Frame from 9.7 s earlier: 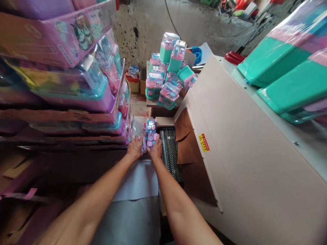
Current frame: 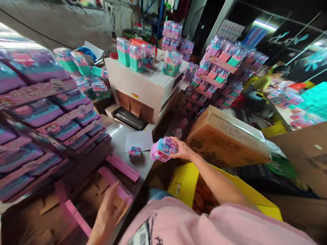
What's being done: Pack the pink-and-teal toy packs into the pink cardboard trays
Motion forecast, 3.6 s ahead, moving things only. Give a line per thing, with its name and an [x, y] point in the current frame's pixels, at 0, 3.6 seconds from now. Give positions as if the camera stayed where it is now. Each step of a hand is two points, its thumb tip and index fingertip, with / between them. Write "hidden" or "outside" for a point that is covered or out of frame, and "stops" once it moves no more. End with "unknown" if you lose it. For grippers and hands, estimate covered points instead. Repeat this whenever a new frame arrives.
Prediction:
purple-pink toy pack with clear lid: [165, 148] [224, 110]
left hand: [132, 191]/[125, 173] [201, 111]/[202, 103]
right hand: [170, 156]/[168, 138] [226, 117]/[235, 117]

